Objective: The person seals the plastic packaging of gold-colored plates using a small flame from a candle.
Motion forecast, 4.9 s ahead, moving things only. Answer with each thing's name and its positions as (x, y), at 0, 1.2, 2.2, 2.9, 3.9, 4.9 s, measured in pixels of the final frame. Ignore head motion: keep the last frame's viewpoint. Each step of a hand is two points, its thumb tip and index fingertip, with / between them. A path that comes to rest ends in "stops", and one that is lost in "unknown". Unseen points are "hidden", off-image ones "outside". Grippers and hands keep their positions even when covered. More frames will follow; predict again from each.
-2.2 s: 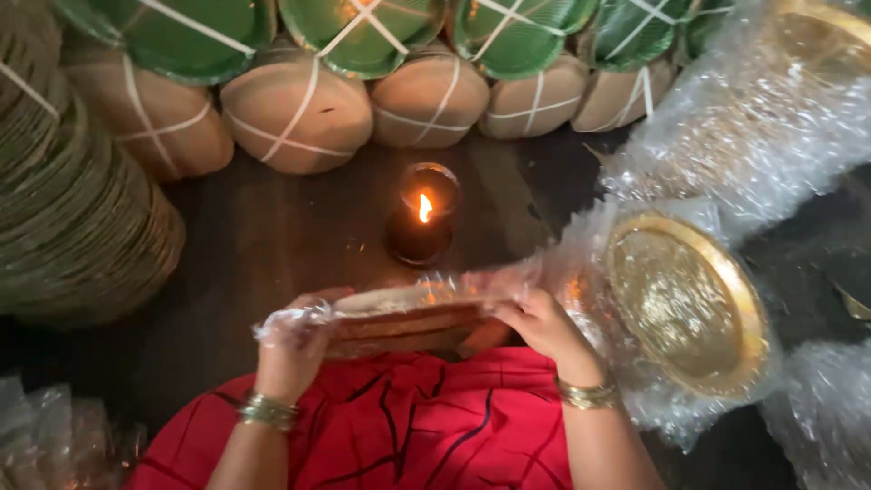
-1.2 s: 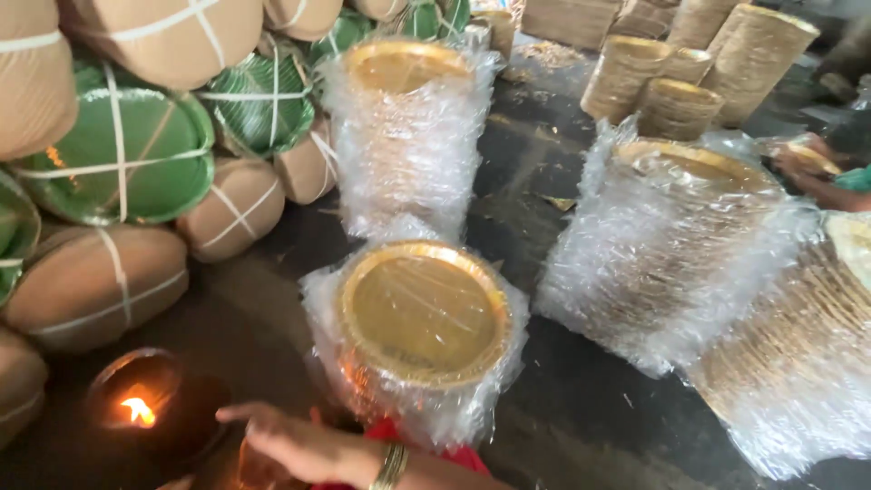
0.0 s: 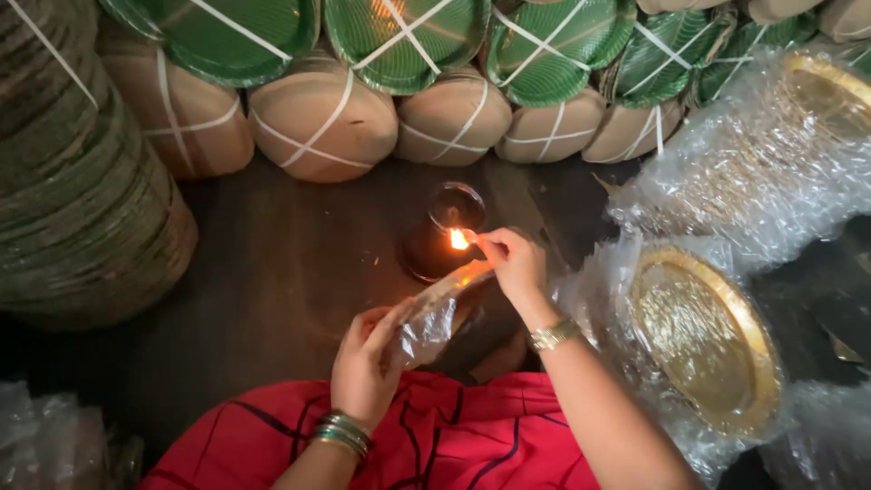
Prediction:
gold plate pack in clear plastic: (435, 302) (466, 335) (492, 408) outside hidden hidden
gold plate pack in clear plastic: (702, 340) (702, 340) (702, 340) hidden (730, 348) (506, 372)
left hand: (397, 362)/(400, 308) (446, 356)/(436, 332) outside/(546, 484) outside outside/(360, 466) (391, 387)/(393, 351)
right hand: (482, 244)/(485, 242) (503, 293)/(503, 289) (603, 432)/(570, 407) (548, 374)/(555, 352) (723, 395)/(720, 392) (598, 350)/(616, 307)

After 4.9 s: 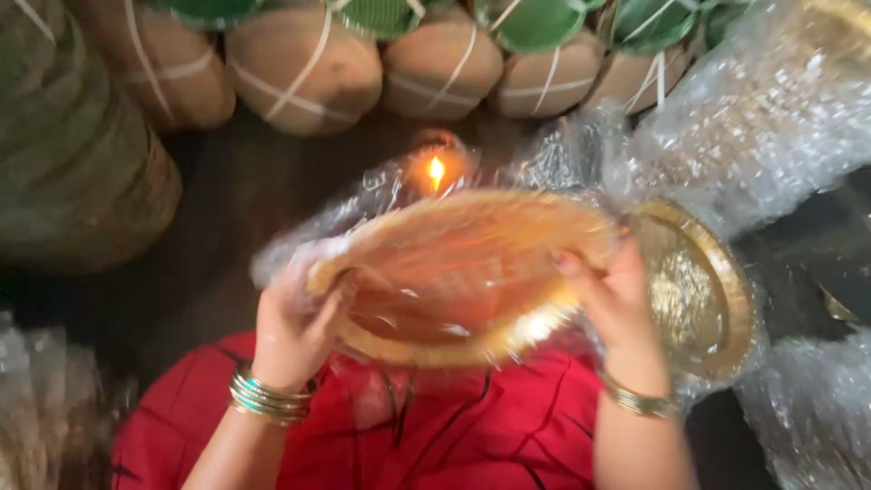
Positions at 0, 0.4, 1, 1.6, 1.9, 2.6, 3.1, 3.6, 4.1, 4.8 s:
gold plate pack in clear plastic: (465, 279) (396, 290) (444, 301) (456, 309) (440, 286) (422, 303) (434, 334) (424, 259) (421, 251) (422, 324)
left hand: (353, 287)/(355, 255) (341, 284)/(351, 262) (334, 321)/(337, 318) (486, 256)/(477, 257) (398, 280)/(402, 269) (420, 346)/(421, 327) (445, 460)/(460, 430) (410, 290)/(401, 265) (390, 274)/(392, 253) (352, 403)/(343, 358)
right hand: (559, 262)/(579, 221) (567, 275)/(565, 228) (570, 237)/(549, 247) (498, 272)/(494, 246) (489, 229)/(487, 225) (505, 241)/(502, 233) (484, 441)/(469, 360) (475, 211)/(478, 209) (469, 178)/(471, 179) (581, 311)/(583, 296)

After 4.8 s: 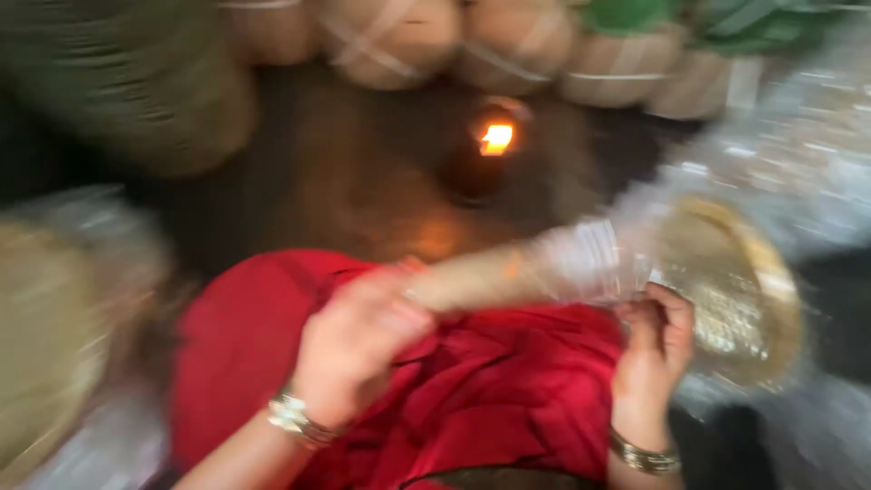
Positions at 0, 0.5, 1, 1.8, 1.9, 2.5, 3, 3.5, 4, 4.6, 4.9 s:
gold plate pack in clear plastic: (497, 275) outside outside outside outside (60, 345) (60, 345) hidden hidden hidden hidden
gold plate pack in clear plastic: (721, 293) hidden hidden (502, 366) (512, 292) (453, 264) (473, 284) (511, 300) (489, 261) (502, 286) (495, 327)
left hand: (406, 343)/(404, 299) outside (89, 415)/(57, 377) (421, 315)/(428, 300) (416, 280)/(420, 253) (407, 250)/(405, 229) (389, 259)/(389, 277) (572, 261)/(564, 247) (454, 312)/(450, 247) (467, 319)/(494, 296) (478, 456)/(507, 431)
right hand: (634, 305)/(640, 290) (571, 305)/(581, 297) unknown

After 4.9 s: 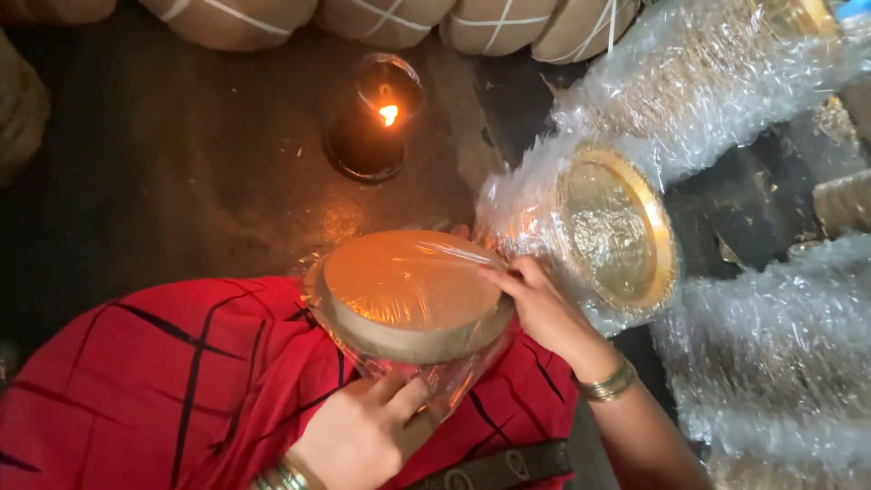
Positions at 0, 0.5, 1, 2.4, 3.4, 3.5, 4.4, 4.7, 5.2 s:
gold plate pack in clear plastic: (411, 297) (407, 287) (359, 205) outside outside stops
gold plate pack in clear plastic: (615, 229) (615, 229) (615, 229) hidden hidden (610, 290) (360, 240) (372, 252) (449, 273)
left hand: (413, 435)/(438, 402) (424, 297)/(411, 297) (336, 234)/(330, 214) outside outside/(56, 335) (147, 369)/(218, 334) (276, 241)/(272, 215) (257, 240)/(260, 235) (407, 224)/(418, 199)
right hand: (521, 298)/(481, 275) (463, 310)/(461, 301) (413, 119)/(418, 121) (491, 275)/(501, 247) unknown

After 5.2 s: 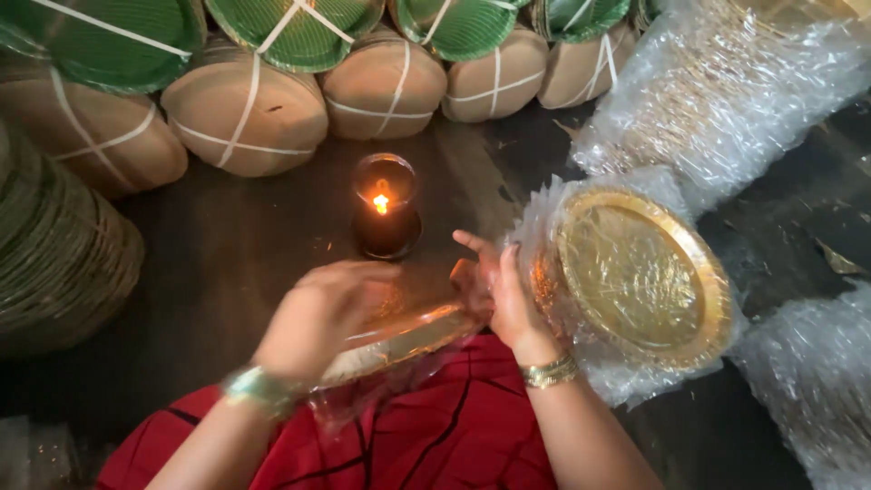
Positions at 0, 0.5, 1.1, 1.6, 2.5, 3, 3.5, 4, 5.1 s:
gold plate pack in clear plastic: (397, 343) (404, 314) (349, 283) (402, 370) (368, 283) (395, 354) (162, 350) outside outside
left hand: (372, 297)/(384, 272) (404, 266)/(398, 272) (340, 338)/(328, 279) outside (365, 312)/(351, 292) (400, 399)/(416, 364) outside outside outside
right hand: (516, 243)/(459, 239) (446, 270)/(441, 268) (404, 205)/(405, 201) (525, 357)/(489, 337) (397, 199)/(403, 198) (505, 304)/(501, 297) (521, 330)/(527, 313) (522, 316)/(535, 294) (648, 257)/(650, 256)

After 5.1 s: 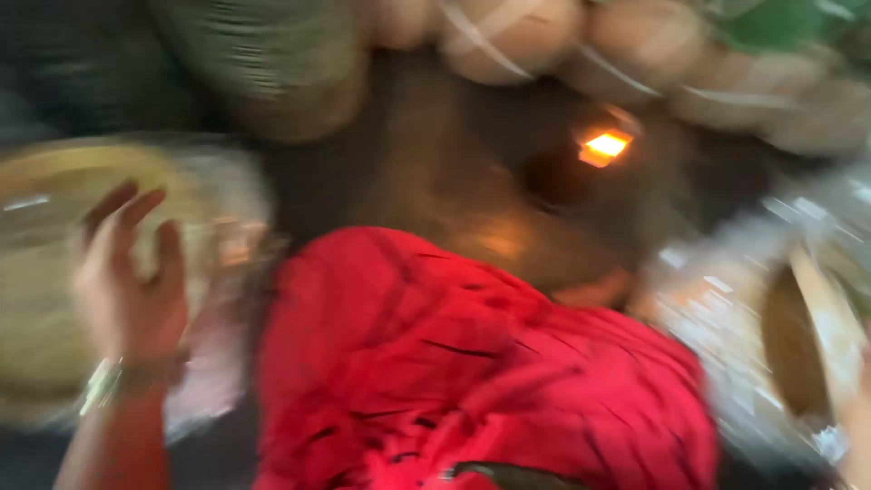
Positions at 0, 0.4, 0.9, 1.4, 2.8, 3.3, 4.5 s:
gold plate pack in clear plastic: (823, 333) (561, 364) (531, 242) (538, 259) (552, 241) (561, 317) (567, 242)
left hand: (182, 232)/(169, 203) (475, 300)/(479, 283) (467, 224)/(473, 201) (448, 207)/(453, 206) (520, 273)/(541, 208) (533, 397)/(558, 385) (524, 238)/(527, 223)
right hand: outside (814, 394)/outside (753, 285)/(732, 259) (706, 273)/(678, 252) (623, 173)/(630, 175) (669, 346)/(646, 326) (627, 166)/(632, 170)

